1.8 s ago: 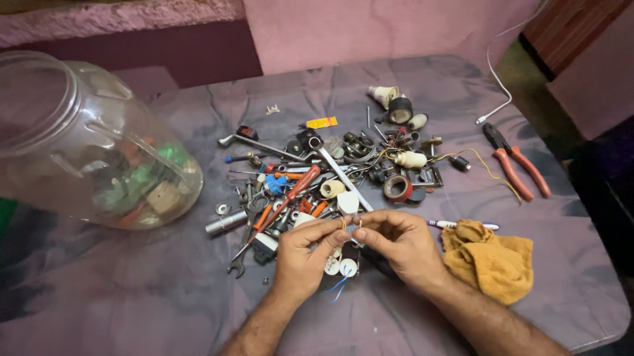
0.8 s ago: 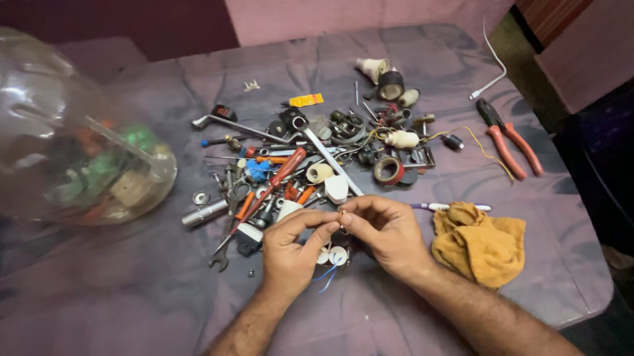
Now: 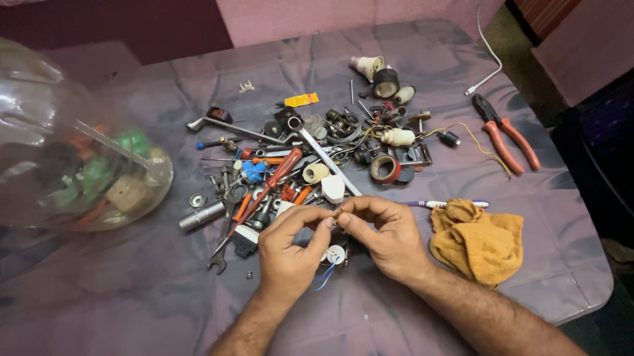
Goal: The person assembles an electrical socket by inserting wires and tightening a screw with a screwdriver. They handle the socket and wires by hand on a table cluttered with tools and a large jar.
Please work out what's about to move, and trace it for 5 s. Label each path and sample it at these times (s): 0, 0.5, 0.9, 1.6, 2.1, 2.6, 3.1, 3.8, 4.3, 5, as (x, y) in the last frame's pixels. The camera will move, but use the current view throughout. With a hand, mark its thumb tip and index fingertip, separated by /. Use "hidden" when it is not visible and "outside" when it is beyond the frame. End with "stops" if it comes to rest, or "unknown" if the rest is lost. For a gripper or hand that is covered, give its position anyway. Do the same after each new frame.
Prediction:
taped bundle of white cylindrical capacitors with wires: (330, 249) (330, 249) (331, 250) (332, 254) (344, 253) (340, 250) (338, 253) (340, 255) (340, 254) (337, 248)
left hand: (327, 222)/(326, 213) (328, 224)/(325, 215) (328, 228)/(326, 219) (332, 238)/(348, 216) (342, 228)/(361, 204) (336, 216)/(337, 201) (335, 223)/(329, 216) (340, 231)/(355, 217) (341, 218)/(341, 207) (307, 218)/(309, 202)
right hand: (346, 219)/(341, 215) (345, 218)/(341, 214) (343, 220)/(340, 220) (345, 221)/(335, 219) (349, 214)/(341, 214) (347, 213)/(335, 214) (345, 224)/(344, 219) (353, 221)/(352, 214) (354, 217)/(357, 212) (354, 211)/(342, 208)

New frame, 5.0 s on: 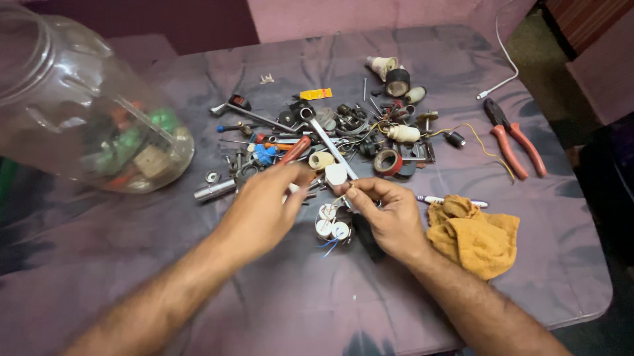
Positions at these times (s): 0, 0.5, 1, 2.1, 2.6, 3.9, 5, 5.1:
taped bundle of white cylindrical capacitors with wires: (332, 224) (328, 226) (304, 230) (304, 231) (308, 232) (300, 233) (311, 240) (311, 240)
left hand: (305, 191)/(308, 178) (353, 250)/(313, 209) (314, 244)/(295, 207) (314, 248)/(300, 216) (318, 250)/(302, 215) (315, 249)/(294, 213) (323, 259)/(309, 221) (323, 259)/(310, 221)
right hand: (351, 192)/(340, 189) (355, 193)/(349, 195) (341, 221)/(333, 211) (335, 248)/(317, 229) (333, 237)/(327, 227) (344, 228)/(331, 216) (342, 245)/(338, 230) (342, 247)/(338, 233)

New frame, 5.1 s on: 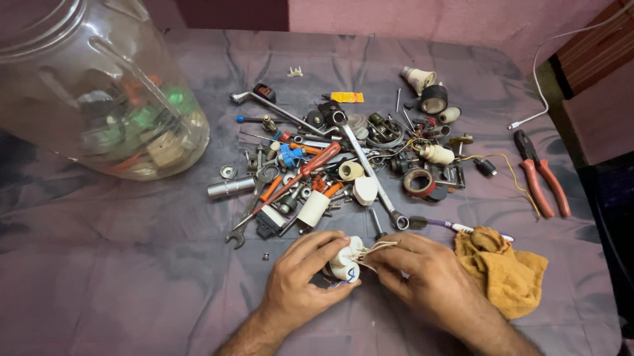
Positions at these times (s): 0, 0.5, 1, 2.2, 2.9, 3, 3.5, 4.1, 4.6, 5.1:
taped bundle of white cylindrical capacitors with wires: (343, 260) (341, 256) (339, 257) (344, 260) (343, 259) (343, 258) (344, 256) (357, 242) (369, 201) (360, 218)
left hand: (353, 282)/(345, 240) (350, 279)/(342, 239) (343, 279)/(339, 242) (357, 283)/(343, 245) (356, 282)/(341, 242) (356, 281)/(338, 241) (359, 279)/(338, 237) (366, 279)/(333, 216) (369, 208)/(366, 178) (370, 229)/(364, 189)
right hand: (376, 273)/(373, 257) (369, 259)/(368, 250) (375, 278)/(366, 266) (370, 275)/(362, 269) (358, 264)/(352, 242) (353, 260)/(355, 243) (362, 261)/(341, 228) (380, 255)/(369, 220) (390, 227)/(385, 192) (369, 237)/(376, 202)

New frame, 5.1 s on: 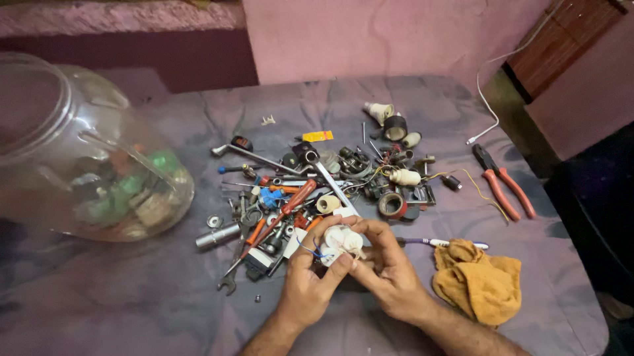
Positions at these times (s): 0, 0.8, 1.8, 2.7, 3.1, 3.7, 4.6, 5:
taped bundle of white cylindrical capacitors with wires: (340, 245) (341, 238) (338, 224) (341, 242) (345, 247) (351, 266) (358, 273) (360, 276)
left hand: (347, 255)/(338, 219) (334, 235)/(335, 212) (348, 218)/(356, 205) (351, 253)/(339, 220) (364, 258)/(349, 226) (372, 274)/(351, 236) (346, 261)/(349, 235) (346, 266)/(351, 251)
right hand: (352, 262)/(353, 228) (346, 239)/(343, 222) (358, 219)/(343, 215) (364, 238)/(361, 225) (366, 239)/(357, 222) (356, 250)/(349, 249) (357, 258)/(353, 258) (355, 265)/(352, 260)

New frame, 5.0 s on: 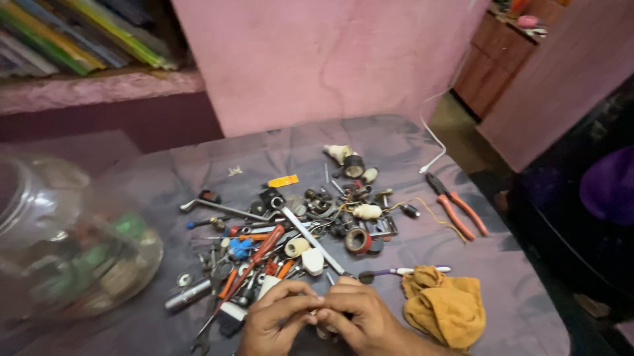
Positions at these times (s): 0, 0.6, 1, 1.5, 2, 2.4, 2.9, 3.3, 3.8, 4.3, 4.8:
left hand: (315, 318)/(317, 301) (311, 313)/(302, 305) (305, 305)/(299, 300) (306, 310)/(305, 303) (310, 309)/(301, 303) (307, 309)/(298, 303) (306, 306)/(299, 302) (303, 298)/(311, 306) (310, 306)/(308, 287) (303, 295)/(304, 308) (304, 297)/(301, 290)
right hand: (320, 315)/(318, 311) (318, 309)/(311, 302) (323, 302)/(315, 287) (321, 307)/(318, 298) (318, 311)/(314, 305) (314, 319)/(314, 309) (314, 314)/(316, 304) (314, 313)/(311, 302) (323, 297)/(321, 290) (318, 306)/(315, 298) (319, 298)/(318, 289)

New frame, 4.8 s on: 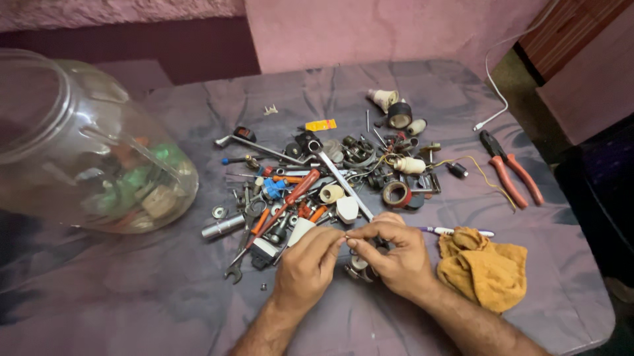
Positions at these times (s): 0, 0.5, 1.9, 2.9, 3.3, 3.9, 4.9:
taped bundle of white cylindrical capacitors with wires: (362, 266) (364, 268) (362, 255) (323, 247) (328, 254) (325, 251) (332, 255)
left hand: (340, 240)/(338, 234) (341, 242)/(344, 244) (376, 282)/(360, 226) (314, 237)/(320, 219) (315, 241)/(330, 228) (316, 243)/(321, 224) (332, 250)/(325, 227)
right hand: (354, 244)/(354, 235) (355, 247)/(352, 243) (401, 231)/(400, 220) (361, 270)/(355, 259) (356, 290)/(350, 294) (353, 280)/(351, 268) (357, 272)/(375, 266)

